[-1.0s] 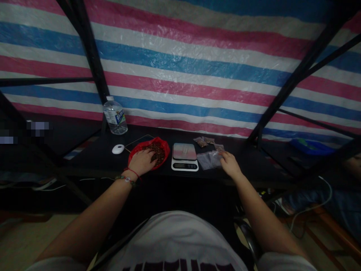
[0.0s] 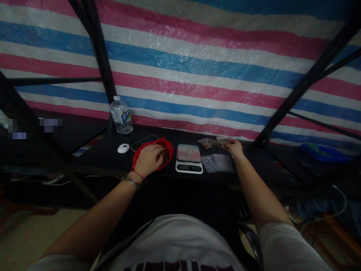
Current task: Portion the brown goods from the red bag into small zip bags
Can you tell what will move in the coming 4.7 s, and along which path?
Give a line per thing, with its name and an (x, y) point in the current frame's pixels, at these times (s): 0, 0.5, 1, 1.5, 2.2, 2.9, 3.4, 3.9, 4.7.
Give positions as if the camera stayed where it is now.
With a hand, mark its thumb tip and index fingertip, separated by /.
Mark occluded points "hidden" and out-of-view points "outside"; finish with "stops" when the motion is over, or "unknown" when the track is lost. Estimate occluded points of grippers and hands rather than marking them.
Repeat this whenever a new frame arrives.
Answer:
small clear zip bag: (210, 155) (182, 167) (178, 169) (183, 178) (181, 179) (175, 168) (167, 148) (155, 142) (162, 136)
left hand: (162, 155)/(166, 150) (177, 164)/(174, 172) (179, 172)/(174, 177) (187, 180)/(180, 186) (178, 177)/(175, 183) (166, 156)/(165, 161) (158, 146)/(159, 144) (153, 159)/(150, 151) (150, 150)/(153, 145)

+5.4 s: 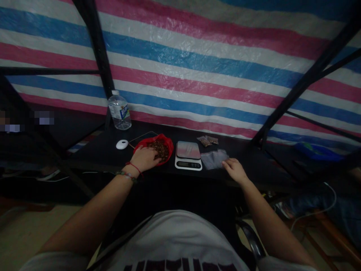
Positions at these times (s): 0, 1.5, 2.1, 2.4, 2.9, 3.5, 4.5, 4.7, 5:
small clear zip bag: (205, 141) (205, 129) (183, 159) (182, 162) (179, 172) (180, 173) (179, 161) (181, 162) (182, 157)
left hand: (162, 158)/(157, 159) (166, 154)/(167, 152) (173, 157)/(172, 167) (179, 166)/(175, 170) (183, 171)/(178, 175) (178, 172)/(175, 176) (171, 155)/(169, 158) (174, 159)/(174, 160) (173, 155)/(174, 156)
right hand: (224, 162)/(225, 166) (207, 132)/(205, 131) (189, 154)/(188, 151) (188, 155)/(188, 151) (173, 178)/(179, 179) (182, 171)/(186, 178) (181, 169)/(181, 163) (181, 168)/(181, 163) (184, 159)/(183, 155)

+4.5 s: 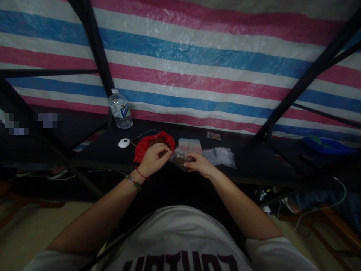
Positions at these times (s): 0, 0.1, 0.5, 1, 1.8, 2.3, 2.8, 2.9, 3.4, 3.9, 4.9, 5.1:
small clear zip bag: (179, 158) (182, 159) (183, 154) (168, 134) (151, 133) (153, 137) (168, 130) (182, 128) (222, 155) hidden hidden hidden
small clear zip bag: (214, 135) (214, 135) (214, 135) (214, 135) (214, 135) (214, 135) (214, 135) (214, 135) (214, 135) (214, 135) (213, 133) (205, 137)
left hand: (172, 152)/(171, 155) (175, 156)/(175, 158) (174, 152)/(175, 153) (150, 151)/(150, 151) (140, 146)/(143, 145) (146, 145)/(148, 138) (148, 144)/(149, 137) (147, 142)/(147, 136) (143, 143)/(147, 134) (154, 144)/(157, 138) (171, 159)/(175, 159) (173, 158)/(177, 157)
right hand: (183, 165)/(182, 160) (183, 165)/(182, 160) (186, 156)/(185, 152) (174, 138)/(175, 134) (158, 131)/(155, 131) (158, 132)/(153, 133) (176, 126)/(174, 126) (191, 126)/(191, 126) (230, 156)/(230, 156) (218, 154)/(220, 147) (213, 134)/(213, 135) unknown

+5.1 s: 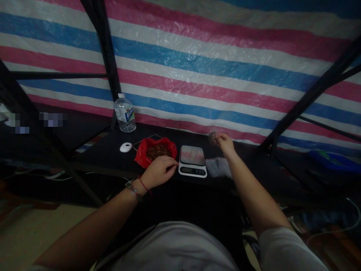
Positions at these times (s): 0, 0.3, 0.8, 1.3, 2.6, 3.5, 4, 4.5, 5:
small clear zip bag: (210, 147) (188, 162) (187, 173) (184, 167) (184, 179) (182, 180) (183, 168) (178, 165) (162, 145)
left hand: (176, 167)/(180, 166) (180, 163)/(181, 155) (181, 167)/(180, 170) (177, 162)/(176, 165) (189, 180)/(183, 183) (177, 178)/(173, 182) (173, 160)/(169, 165) (172, 156)/(174, 158) (151, 150)/(151, 146)

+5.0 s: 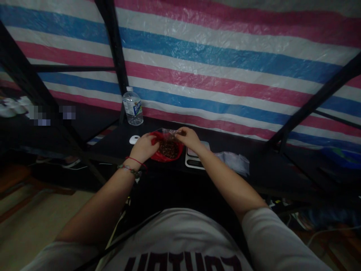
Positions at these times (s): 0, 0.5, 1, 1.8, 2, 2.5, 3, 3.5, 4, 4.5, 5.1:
small clear zip bag: (170, 137) (165, 137) (167, 138) (165, 138) (165, 139) (167, 139) (166, 138) (169, 141) (197, 157) (198, 161) (260, 141)
left hand: (159, 142)/(159, 138) (156, 141)/(158, 134) (157, 141)/(156, 130) (162, 142)/(164, 133) (162, 142)/(164, 133) (162, 141)/(163, 132) (163, 143)/(162, 133) (167, 146)/(166, 131) (188, 158)/(186, 150) (191, 160)/(188, 154) (189, 159)/(189, 154)
right hand: (176, 137)/(176, 134) (169, 131)/(164, 130) (169, 128)/(167, 129) (168, 139)/(163, 137) (169, 142)/(164, 142) (172, 138)/(168, 141) (171, 138)/(170, 140) (178, 139)/(171, 139) (207, 157)/(207, 157) (208, 164)/(209, 165) (261, 151)/(259, 147)

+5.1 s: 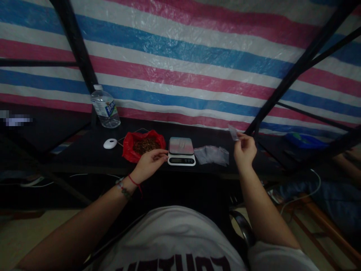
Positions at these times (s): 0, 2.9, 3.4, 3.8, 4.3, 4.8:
stack of empty zip bags: (212, 155) (210, 149) (209, 146) (206, 145) (204, 147) (201, 155)
left hand: (168, 158)/(169, 153) (167, 160)/(169, 160) (165, 159)/(168, 159) (162, 159)/(165, 159) (163, 161)/(167, 160) (166, 164)/(170, 164)
right hand: (235, 142)/(233, 139) (201, 149)/(199, 137) (202, 133)/(204, 130) (203, 147)/(206, 140) (197, 147)/(199, 141) (197, 161)/(197, 151)

